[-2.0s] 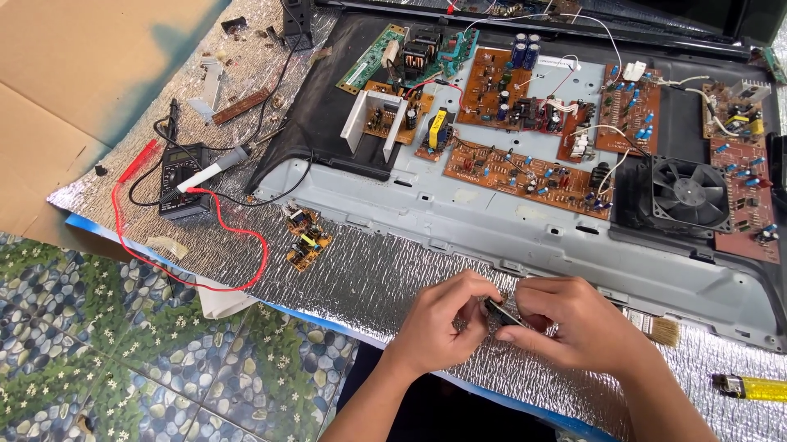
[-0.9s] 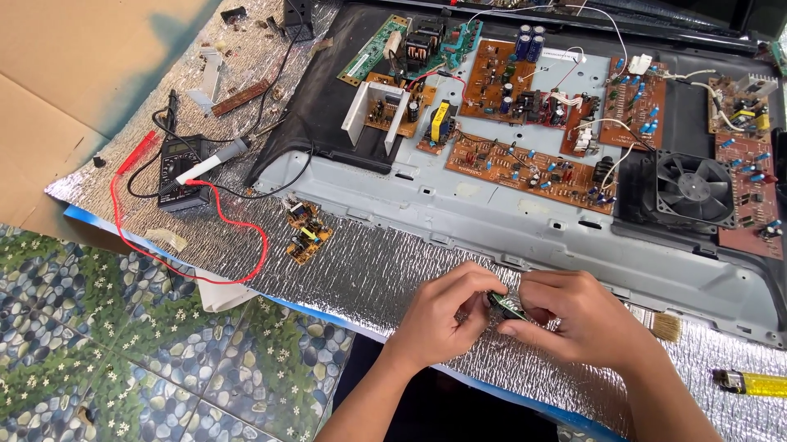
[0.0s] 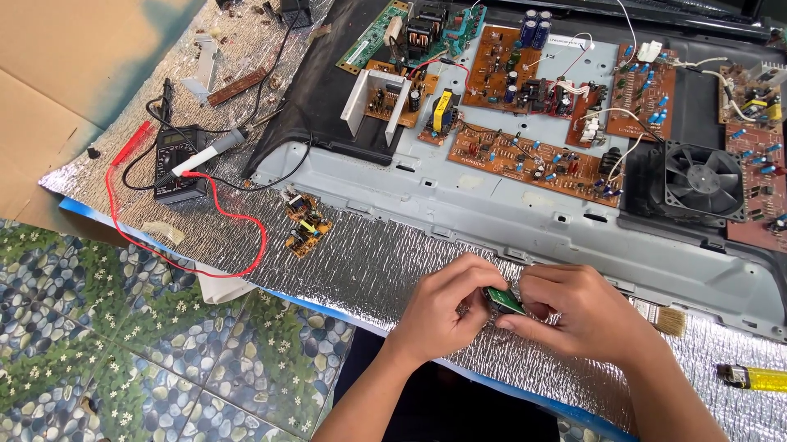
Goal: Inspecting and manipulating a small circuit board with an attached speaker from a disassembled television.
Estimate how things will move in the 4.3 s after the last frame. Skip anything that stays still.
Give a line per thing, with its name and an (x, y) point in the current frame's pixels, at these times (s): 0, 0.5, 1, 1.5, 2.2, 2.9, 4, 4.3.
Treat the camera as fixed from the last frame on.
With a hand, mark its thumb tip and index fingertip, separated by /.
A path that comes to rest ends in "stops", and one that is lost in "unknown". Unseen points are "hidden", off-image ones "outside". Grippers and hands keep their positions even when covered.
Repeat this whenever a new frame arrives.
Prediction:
small green circuit board with round black speaker: (504, 301) (505, 302) (502, 302) (500, 303) (500, 302) (499, 299) (500, 277) (501, 273)
left hand: (481, 301)/(501, 287) (480, 301)/(502, 288) (481, 303)/(500, 289) (481, 304)/(499, 289) (479, 299)/(507, 287) (477, 301)/(501, 280) (476, 286)/(487, 265) (483, 284)/(488, 264)
right hand: (501, 327)/(543, 326) (502, 328)/(541, 325) (498, 327)/(537, 327) (499, 325)/(538, 327) (498, 325)/(537, 327) (501, 322)/(536, 324) (517, 299)/(532, 295) (518, 296)/(528, 283)

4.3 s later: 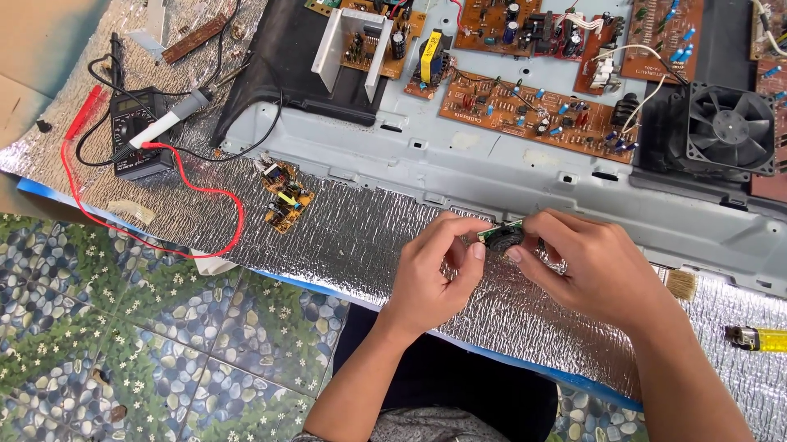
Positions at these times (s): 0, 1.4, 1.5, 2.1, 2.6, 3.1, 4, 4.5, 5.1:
small green circuit board with round black speaker: (502, 236) (501, 243) (501, 240) (495, 248) (493, 251) (487, 251) stops
left hand: (480, 250)/(487, 228) (476, 251)/(483, 231) (477, 250)/(484, 230) (470, 255)/(481, 233) (469, 257)/(480, 235) (469, 257)/(477, 236) (464, 259)/(474, 240) (454, 251)/(475, 243) (463, 252)/(480, 242)
right hand: (520, 258)/(532, 243) (519, 263)/(530, 248) (521, 259)/(530, 242) (509, 268)/(521, 251) (507, 272)/(515, 253) (505, 272)/(511, 252) (503, 272)/(503, 249) (509, 263)/(501, 252) (511, 265)/(504, 255)

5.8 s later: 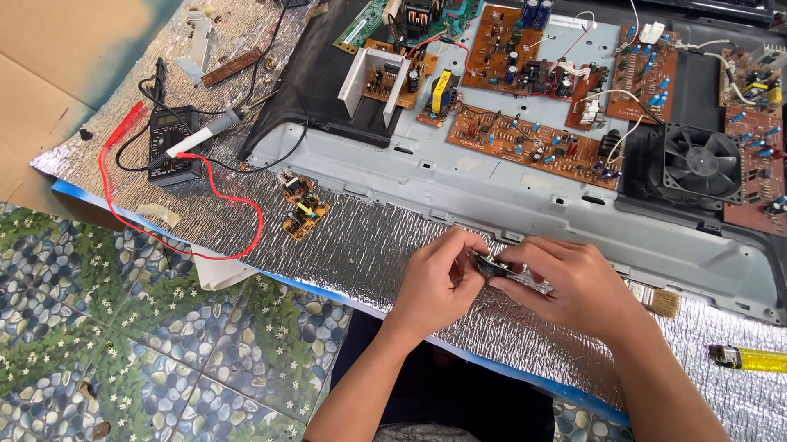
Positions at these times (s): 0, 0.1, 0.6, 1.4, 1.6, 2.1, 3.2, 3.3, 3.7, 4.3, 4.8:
right hand: (503, 277)/(501, 262) (504, 277)/(501, 261) (509, 272)/(511, 261) (506, 279)/(507, 264) (509, 277)/(507, 267) (507, 279)/(515, 274) (507, 281)/(513, 274) (506, 282)/(512, 274) (506, 281)/(512, 274) (504, 281)/(511, 274) (512, 269)/(516, 264)

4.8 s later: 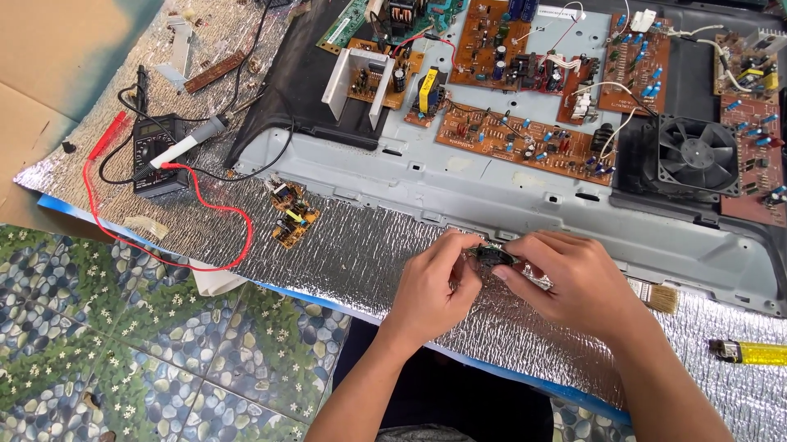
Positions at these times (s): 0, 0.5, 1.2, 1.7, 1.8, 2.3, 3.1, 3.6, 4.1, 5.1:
left hand: (467, 262)/(486, 245) (487, 263)/(486, 241) (512, 294)/(495, 242) (508, 298)/(488, 244) (508, 299)/(488, 245) (507, 299)/(489, 246) (502, 294)/(490, 247) (502, 296)/(489, 250) (497, 290)/(488, 248) (497, 291)/(486, 248)
right hand: (505, 265)/(510, 260) (514, 254)/(517, 255) (516, 269)/(514, 237) (515, 296)/(509, 233) (516, 294)/(509, 238) (517, 298)/(510, 244) (511, 301)/(514, 247) (510, 302)/(516, 253) (510, 301)/(513, 249) (515, 302)/(509, 246)

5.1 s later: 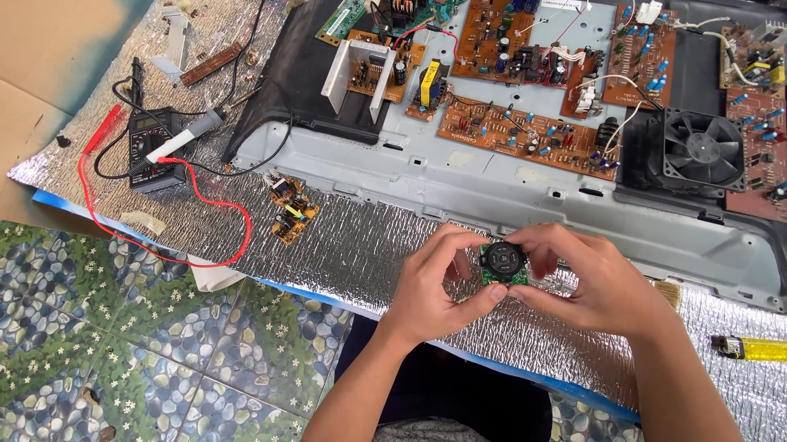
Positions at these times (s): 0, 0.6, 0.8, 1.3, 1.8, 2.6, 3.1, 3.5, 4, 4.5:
small green circuit board with round black speaker: (503, 262) (504, 257) (502, 252) (503, 250) (501, 249) (500, 254) (497, 253) (500, 253) (500, 249) (495, 247)
left hand: (501, 289)/(489, 245) (500, 282)/(490, 237) (495, 276)/(489, 226) (486, 271)/(480, 219) (484, 271)/(479, 218) (481, 273)/(481, 221) (478, 272)/(478, 221) (480, 274)/(474, 221) (479, 269)/(472, 220) (475, 265)/(466, 219)
right hand: (518, 298)/(512, 242) (517, 295)/(516, 238) (513, 288)/(520, 235) (508, 285)/(524, 233) (507, 286)/(523, 233) (504, 291)/(522, 238) (500, 288)/(519, 240) (499, 293)/(522, 240) (503, 285)/(522, 234) (509, 267)/(515, 234)

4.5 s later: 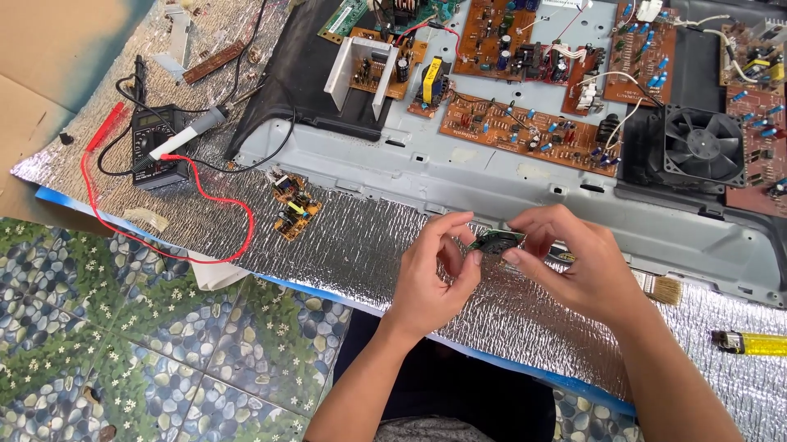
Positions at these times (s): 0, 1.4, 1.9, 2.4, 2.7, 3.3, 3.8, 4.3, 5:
small green circuit board with round black speaker: (496, 242) (494, 244) (494, 243) (496, 250) (502, 245) (491, 244) (488, 253) (492, 256) (496, 259)
left hand: (476, 259)/(467, 213) (477, 245)/(480, 230) (482, 250)/(484, 239) (482, 252)/(482, 242) (481, 252)/(480, 230) (474, 249)/(475, 243) (466, 249)/(471, 265) (468, 256)/(471, 259) (479, 272)/(484, 242)
right hand: (510, 261)/(516, 229) (504, 255)/(505, 237) (504, 252)/(500, 233) (500, 254)/(509, 242) (509, 257)/(520, 248) (501, 272)/(512, 224) (499, 271)/(501, 236) (505, 285)/(505, 239) (525, 272)/(519, 255)

